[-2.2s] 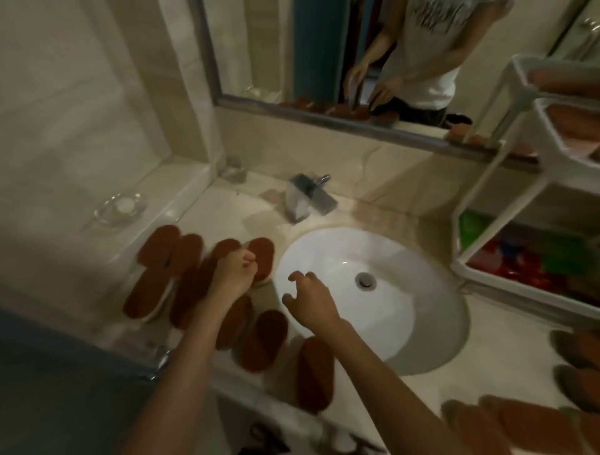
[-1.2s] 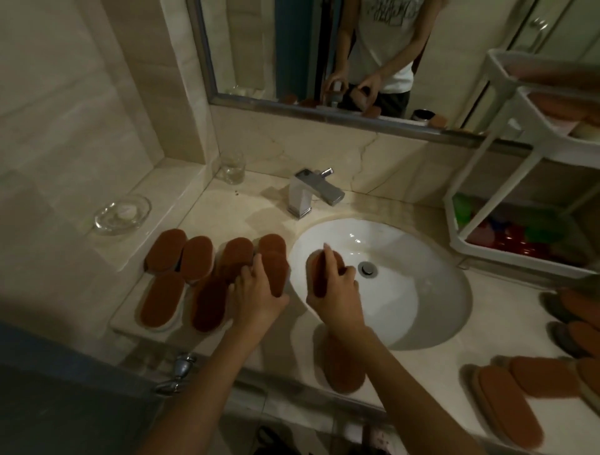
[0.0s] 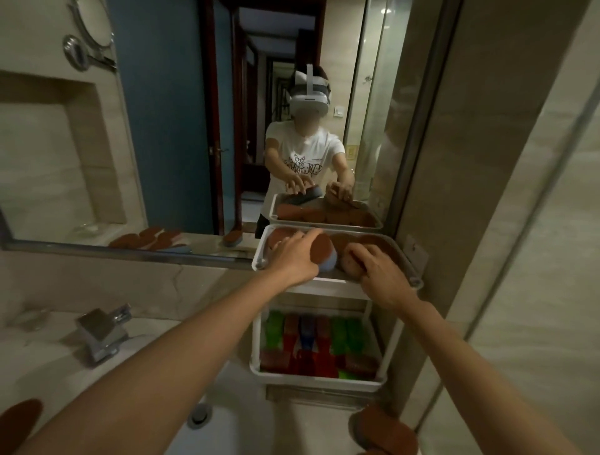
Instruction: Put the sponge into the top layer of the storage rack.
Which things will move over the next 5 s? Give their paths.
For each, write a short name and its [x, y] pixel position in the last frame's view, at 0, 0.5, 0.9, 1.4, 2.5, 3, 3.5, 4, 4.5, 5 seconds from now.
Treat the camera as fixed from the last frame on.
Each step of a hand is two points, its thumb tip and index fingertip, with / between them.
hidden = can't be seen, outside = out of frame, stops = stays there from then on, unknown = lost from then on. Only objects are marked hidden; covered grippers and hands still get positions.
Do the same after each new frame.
brown-topped pink oval sponge: outside outside outside outside outside outside [211, 212] [288, 232] stops
brown-topped blue oval sponge: [322, 251] [323, 270] [303, 265] stops
brown-topped gray oval sponge: outside outside outside outside outside [81, 346] [265, 231] [317, 233] [318, 231] [320, 228]
left hand: [310, 266]/[320, 227] [308, 280]/[322, 256] [263, 281]/[276, 262] outside outside [8, 356]/outside [226, 221]/[200, 202] [292, 213]/[262, 199] [288, 220]/[271, 211] [284, 221]/[274, 212]
right hand: [358, 272]/[345, 243] [353, 289]/[344, 262] [295, 297]/[288, 276] outside outside [39, 349]/[106, 308] [244, 219]/[286, 210] [314, 215]/[329, 220] [315, 221]/[329, 224] [322, 219]/[327, 226]

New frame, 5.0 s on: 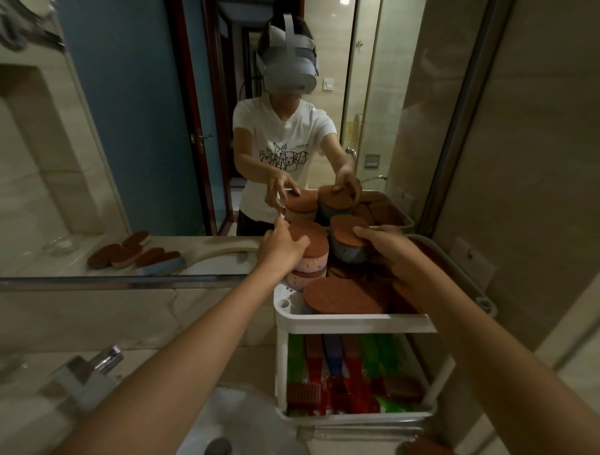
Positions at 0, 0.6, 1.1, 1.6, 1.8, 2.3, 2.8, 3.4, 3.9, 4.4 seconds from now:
brown-topped blue oval sponge: outside outside outside outside outside outside [44, 406] [315, 239] [350, 229] [349, 233]
brown-topped yellow oval sponge: outside outside outside outside outside outside [112, 395] [395, 240] [387, 244] [384, 248]
brown-topped gray oval sponge: [349, 238] [343, 248] stops
left hand: [304, 234]/[287, 222] [305, 231]/[291, 223] [128, 318]/[138, 298] outside outside outside [33, 424]/outside [318, 235]/[283, 221] [345, 203]/[325, 206] [344, 211]/[322, 212]
right hand: [351, 228]/[355, 234] [345, 236]/[342, 227] [169, 309]/[166, 291] outside outside outside [85, 427]/[118, 413] [400, 243]/[420, 239] [405, 239]/[402, 238] [380, 238]/[377, 232]

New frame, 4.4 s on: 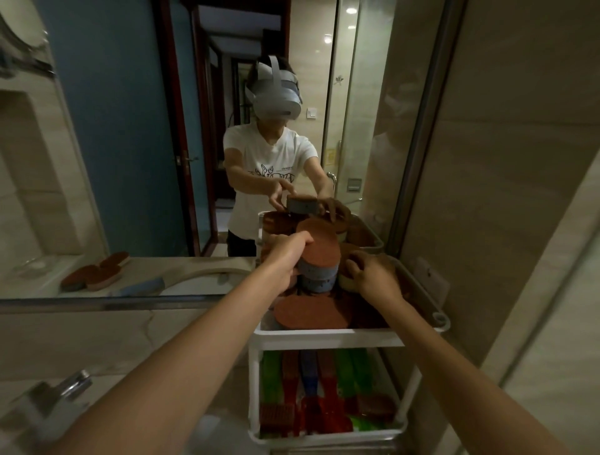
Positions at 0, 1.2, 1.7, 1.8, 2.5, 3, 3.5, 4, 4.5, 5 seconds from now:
brown-topped blue oval sponge: [320, 253] [386, 257] stops
brown-topped pink oval sponge: outside outside outside outside outside outside outside [323, 364] [327, 296] [319, 299]
brown-topped pink oval sponge: outside outside outside outside outside outside outside [390, 325] [380, 279] [377, 289]
left hand: [313, 233]/[295, 234] [356, 268]/[353, 253] [353, 265]/[354, 248] [349, 261]/[357, 248] outside outside outside [304, 392]/[311, 318] [324, 318]/[315, 263] [313, 312]/[301, 263]
right hand: [347, 258]/[346, 253] [383, 272]/[386, 247] [381, 275]/[383, 251] [382, 277]/[383, 254] outside outside outside [391, 382]/[414, 314] [379, 313]/[390, 265] [381, 312]/[376, 271]

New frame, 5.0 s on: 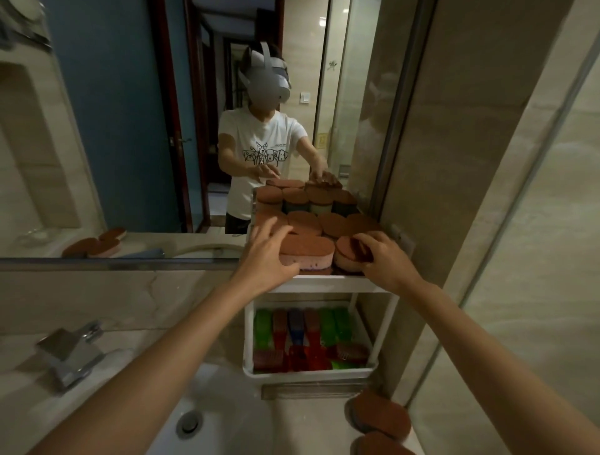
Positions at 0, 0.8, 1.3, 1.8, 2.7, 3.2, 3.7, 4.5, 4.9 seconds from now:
brown-topped pink oval sponge: hidden hidden hidden outside outside outside outside [267, 212] [314, 204]
brown-topped yellow oval sponge: hidden hidden hidden outside outside outside outside [218, 210] [271, 197]
left hand: [299, 260]/[290, 221] [293, 264]/[276, 247] [285, 263]/[257, 230] [11, 447]/[24, 427] outside outside outside [216, 195]/[190, 169] [259, 178]/[252, 163]
right hand: [356, 263]/[354, 230] [358, 265]/[354, 235] [344, 275]/[339, 245] [102, 421]/[89, 398] outside outside outside [269, 201]/[291, 200] [316, 191]/[321, 199]

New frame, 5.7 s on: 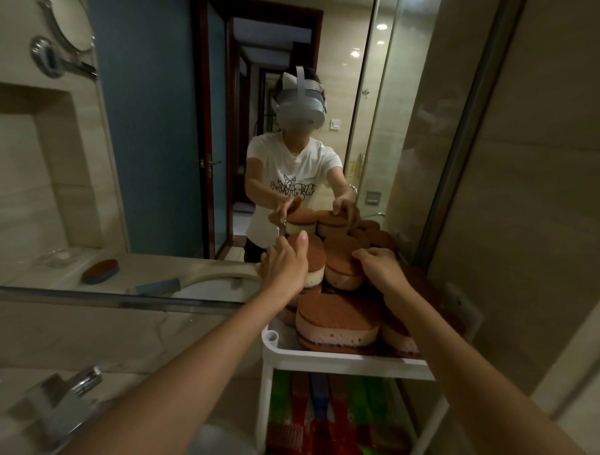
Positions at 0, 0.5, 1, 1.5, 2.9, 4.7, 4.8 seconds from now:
brown-topped yellow oval sponge: hidden hidden hidden hidden outside hidden [344, 241]
brown-topped gray oval sponge: outside outside outside outside outside [394, 256] [388, 257]
left hand: [299, 230]/[284, 241] [299, 229]/[291, 242] [295, 248]/[288, 237] [321, 276]/[318, 255] outside unknown
right hand: [354, 248]/[348, 257] [353, 250]/[350, 247] [353, 254]/[341, 244] [360, 282]/[357, 269] outside [402, 253]/[413, 254] [398, 253]/[400, 258]

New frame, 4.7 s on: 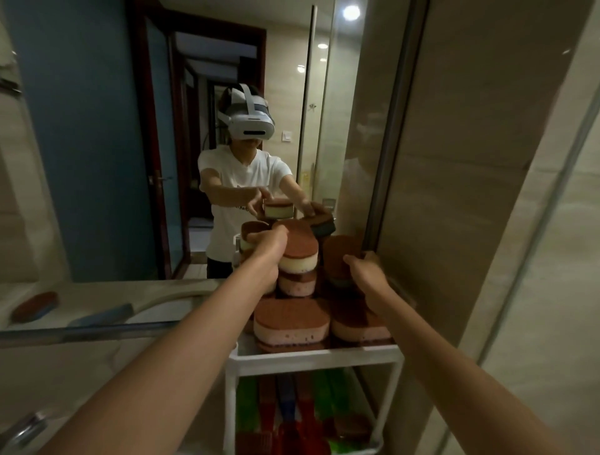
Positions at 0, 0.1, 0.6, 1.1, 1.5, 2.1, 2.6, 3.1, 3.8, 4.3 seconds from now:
brown-topped yellow oval sponge: hidden [296, 249] [299, 253] [332, 234] [375, 254] [362, 265] [370, 275] [370, 275] hidden hidden
brown-topped gray oval sponge: [341, 258] [336, 259] [328, 270] [334, 281] [342, 276] [342, 275] [334, 273] [334, 273] hidden hidden
right hand: [346, 254]/[357, 254] [343, 255]/[347, 259] [327, 260]/[325, 258] [332, 253]/[349, 229] [369, 265]/[374, 242] [358, 279]/[360, 255] [387, 426]/[385, 414] outside outside outside

